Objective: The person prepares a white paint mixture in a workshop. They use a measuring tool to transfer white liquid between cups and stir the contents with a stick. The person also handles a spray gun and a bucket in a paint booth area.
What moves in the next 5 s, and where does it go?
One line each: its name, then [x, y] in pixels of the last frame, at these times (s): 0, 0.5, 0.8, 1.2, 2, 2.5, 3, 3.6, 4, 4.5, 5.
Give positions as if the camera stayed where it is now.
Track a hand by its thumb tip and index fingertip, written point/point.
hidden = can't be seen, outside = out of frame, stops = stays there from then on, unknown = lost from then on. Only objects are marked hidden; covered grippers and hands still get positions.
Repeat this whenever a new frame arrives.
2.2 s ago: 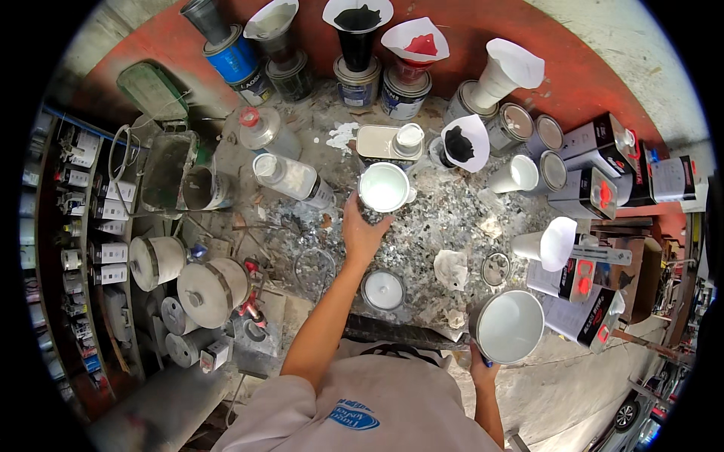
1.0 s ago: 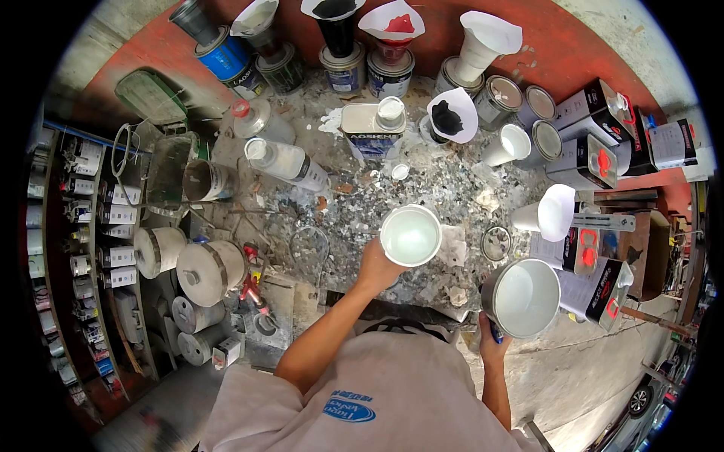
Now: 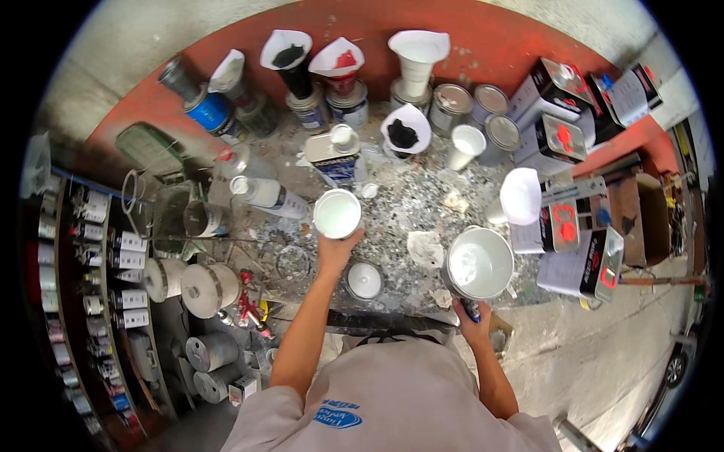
stacked white paper cups: [337, 215] [339, 195] stops
blue spray gun with open metal cup: [477, 267] [468, 257] [446, 270] [339, 324] [278, 271] [272, 265] [278, 267] stops
translucent plastic mixing cup: [497, 210] [497, 210] [497, 210] [497, 210] [497, 210] [497, 210] [497, 210] [510, 208] [496, 215] [460, 210] [430, 216]
clean white paper cone strainer: [519, 197] [519, 197] [519, 197] [519, 197] [519, 197] [518, 193] [525, 197] [527, 205] [516, 205] [512, 241] [457, 240]
long metal mixing stick: [571, 190] [571, 190] [571, 190] [571, 190] [571, 190] [571, 190] [571, 190] [574, 208] [569, 197] [493, 181] [476, 190]
left hand: [362, 231]/[348, 217] [359, 213]/[334, 199] [371, 265]/[357, 249] [366, 341]/[359, 327] [300, 295]/[296, 294] [295, 294]/[283, 282] [358, 315]/[354, 314] [512, 229]/[508, 191] [505, 237]/[496, 200] [470, 231]/[447, 194] [439, 237]/[416, 199]
right hand: [454, 302]/[460, 300] [448, 293]/[452, 287] [432, 298]/[433, 289] [351, 352]/[346, 336] [453, 279]/[455, 269] [520, 225]/[524, 219] [525, 226]/[528, 223] [524, 238]/[525, 234] [522, 237]/[521, 232] [529, 264]/[526, 261] [476, 191]/[479, 192]

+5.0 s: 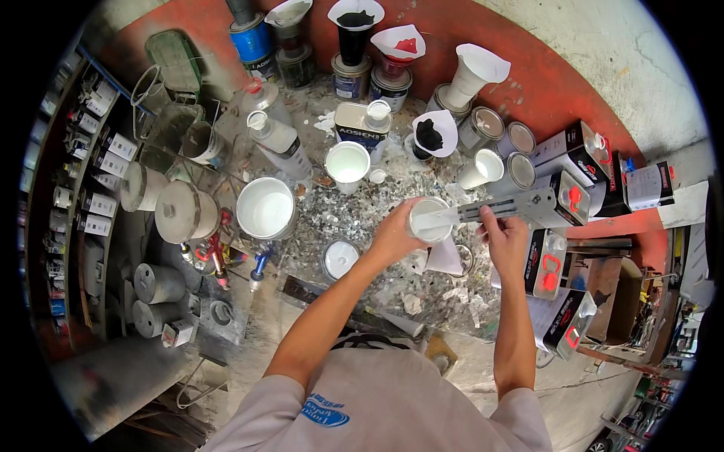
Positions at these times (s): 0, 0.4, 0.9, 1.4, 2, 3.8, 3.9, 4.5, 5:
stacked white paper cups: [347, 165] [347, 165] [347, 165] [362, 167] [309, 295] [347, 240] [352, 237] [394, 224] [394, 221]
long metal mixing stick: [489, 209] [513, 210] [508, 219] [510, 222] [331, 166] [465, 157] [468, 163] [541, 210] [548, 219]
left hand: [430, 244]/[421, 199] [432, 231]/[416, 191] [366, 204]/[332, 191] [380, 191]/[354, 166] [339, 304]/[317, 271] [357, 273]/[330, 235] [360, 270]/[333, 230] [372, 231]/[361, 191] [371, 227]/[360, 186]
right hand: [483, 211]/[484, 214] [534, 210]/[525, 219] [541, 225]/[531, 238] [551, 239]/[543, 239] [390, 144]/[387, 157] [521, 166]/[517, 169] [530, 170]/[525, 174] [495, 228]/[491, 231] [503, 235]/[494, 236]

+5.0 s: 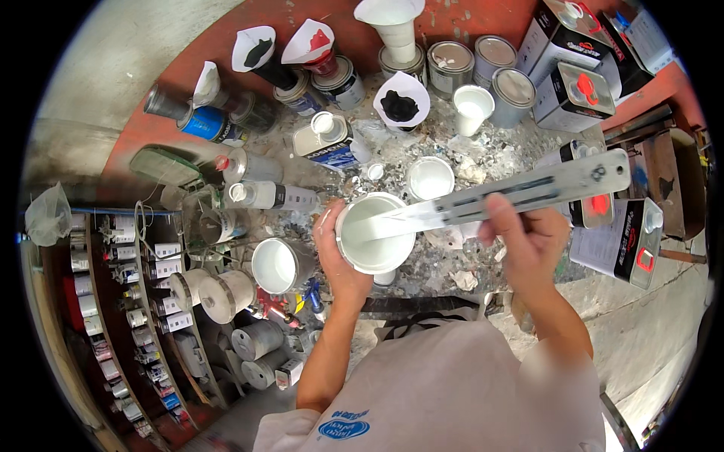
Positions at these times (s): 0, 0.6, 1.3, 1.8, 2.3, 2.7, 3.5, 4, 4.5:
stacked white paper cups: [374, 233] [381, 205] [384, 212] [390, 207] [391, 208] [389, 209] [399, 229] [410, 264] [373, 304]
long metal mixing stick: [496, 199] [490, 164] [486, 160] [494, 158] [495, 158] [493, 160] [474, 242] [414, 238] [361, 267]
left hand: [375, 235]/[341, 205] [403, 233]/[362, 196] [403, 238]/[361, 205] [403, 234]/[359, 203] [404, 234]/[360, 203] [403, 235]/[358, 203] [406, 240]/[365, 209] [412, 289]/[381, 247] [378, 326]/[349, 290]
right hand: [493, 201]/[486, 204] [591, 150]/[575, 160] [593, 141]/[573, 155] [593, 148]/[577, 144] [588, 149]/[575, 143] [586, 149]/[573, 147] [459, 245]/[450, 224] [394, 268]/[389, 255] [346, 301]/[350, 291]

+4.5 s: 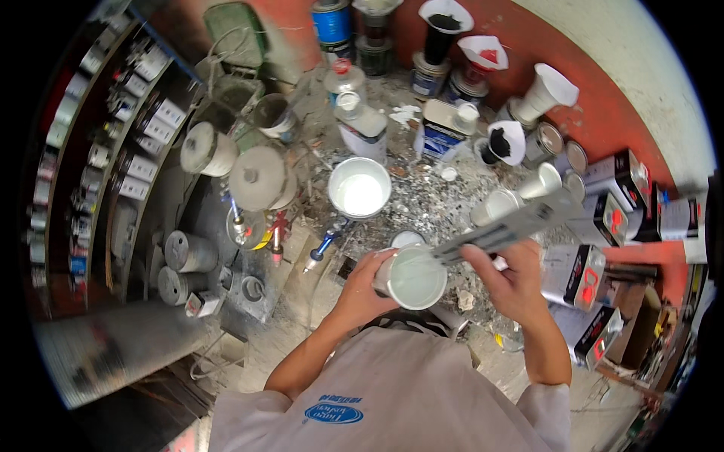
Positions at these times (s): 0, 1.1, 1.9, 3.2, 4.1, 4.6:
stacked white paper cups: [413, 277] [490, 247] [327, 302] [525, 206] [532, 190] [535, 186]
long metal mixing stick: [498, 233] [561, 266] [287, 251] [598, 237] [591, 242] [587, 238]
left hand: [403, 299]/[397, 253] [444, 267]/[448, 227] [362, 319]/[342, 282] [460, 216]/[475, 180] [455, 187]/[480, 166] [456, 186]/[483, 164]
right hand: [461, 254]/[467, 248] [542, 266]/[546, 261] [381, 257]/[382, 243] [609, 238]/[603, 239] [601, 242]/[597, 244] [600, 241]/[596, 243]

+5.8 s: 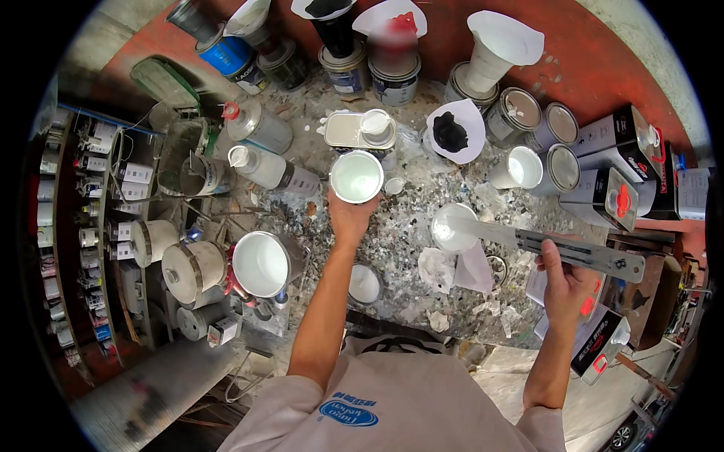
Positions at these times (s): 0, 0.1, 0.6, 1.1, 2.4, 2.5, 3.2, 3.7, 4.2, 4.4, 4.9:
translucent plastic mixing cup: [455, 227] [455, 227] [455, 227] [455, 227] [407, 266] [411, 267] [388, 338] [379, 343] stops
long metal mixing stick: [545, 244] [539, 241] [506, 237] [499, 245] [523, 292] [525, 294] [387, 266] [380, 277] [389, 283] [392, 286] [398, 285]
left hand: [378, 197]/[355, 177] [380, 198]/[357, 176] [376, 201]/[360, 183] [403, 234]/[384, 205] [405, 273]/[389, 237] [408, 275]/[392, 238] [395, 346]/[389, 312] [383, 347]/[378, 316] stops
right hand: [546, 244]/[547, 240] [538, 242]/[538, 238] [485, 238]/[486, 228] [479, 245]/[480, 235] [576, 308]/[567, 307] [577, 314]/[570, 310] [389, 207]/[415, 180] [359, 192]/[394, 167] [359, 196]/[397, 167] [362, 191]/[403, 164] [364, 192]/[408, 167]

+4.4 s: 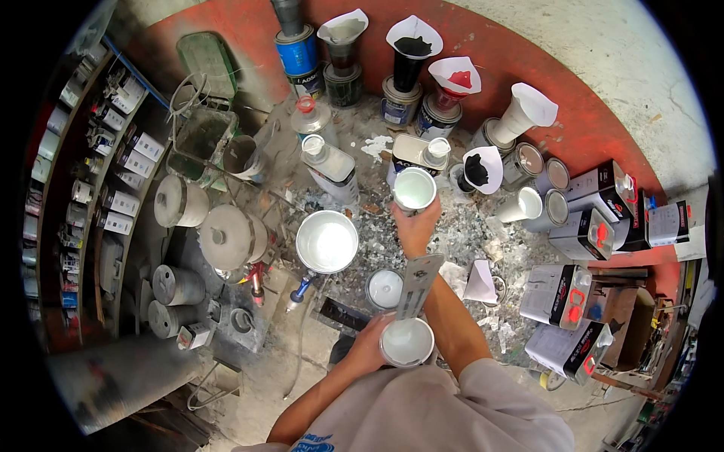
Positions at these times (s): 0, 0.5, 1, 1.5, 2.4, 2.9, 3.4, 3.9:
stacked white paper cups: [414, 191] [419, 193] [420, 197] [429, 195] [514, 277] [505, 275] [488, 241] [420, 222]
translucent plastic mixing cup: [406, 341] [408, 341] [409, 340] [408, 331] [461, 263] [458, 261] [422, 282] [390, 307]
long metal mixing stick: [416, 292] [422, 291] [427, 290] [428, 268] [494, 179] [484, 173] [421, 198] [353, 239]
right hand: [394, 209]/[432, 191] [396, 210]/[436, 194] [405, 215]/[436, 198] [411, 210]/[446, 195] [533, 281]/[516, 247] [529, 279]/[512, 243] [461, 272]/[481, 232] [407, 244]/[434, 216]

